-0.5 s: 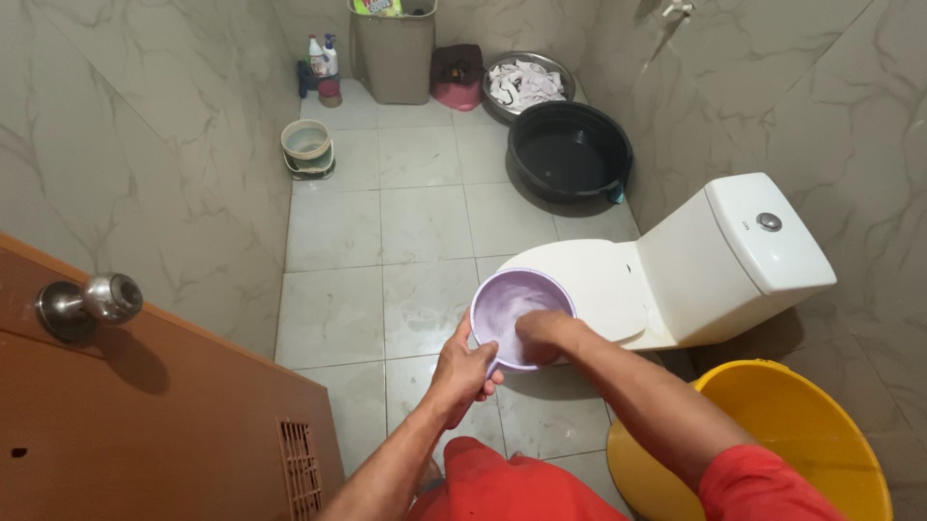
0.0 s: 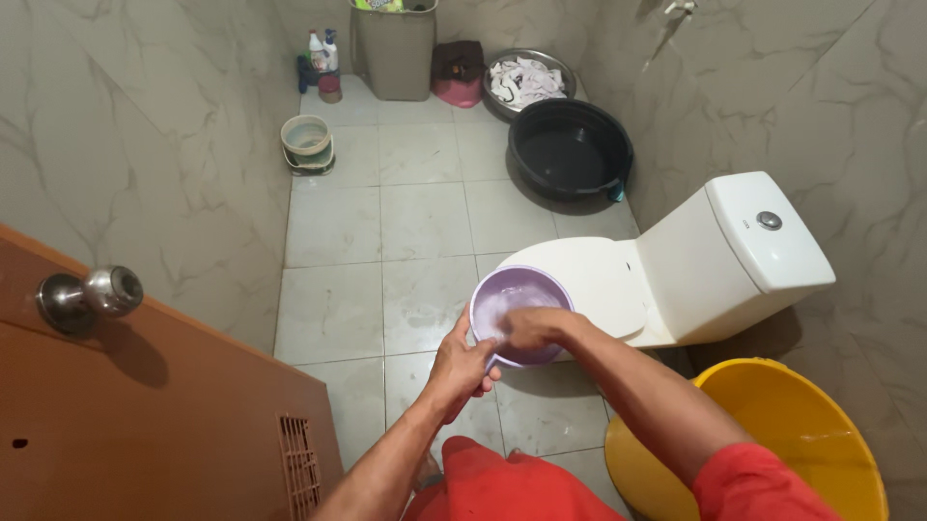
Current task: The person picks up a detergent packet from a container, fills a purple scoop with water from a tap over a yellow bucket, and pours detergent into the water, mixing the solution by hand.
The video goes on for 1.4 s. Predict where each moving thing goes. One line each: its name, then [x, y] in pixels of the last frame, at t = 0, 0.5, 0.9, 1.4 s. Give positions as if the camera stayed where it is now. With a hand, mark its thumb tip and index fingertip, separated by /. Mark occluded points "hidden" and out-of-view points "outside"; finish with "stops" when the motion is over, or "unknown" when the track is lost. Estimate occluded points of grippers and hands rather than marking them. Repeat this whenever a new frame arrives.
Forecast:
right hand: [503, 346]/[496, 324] [511, 344]/[506, 335] [511, 356]/[513, 355] [505, 330]/[499, 324]

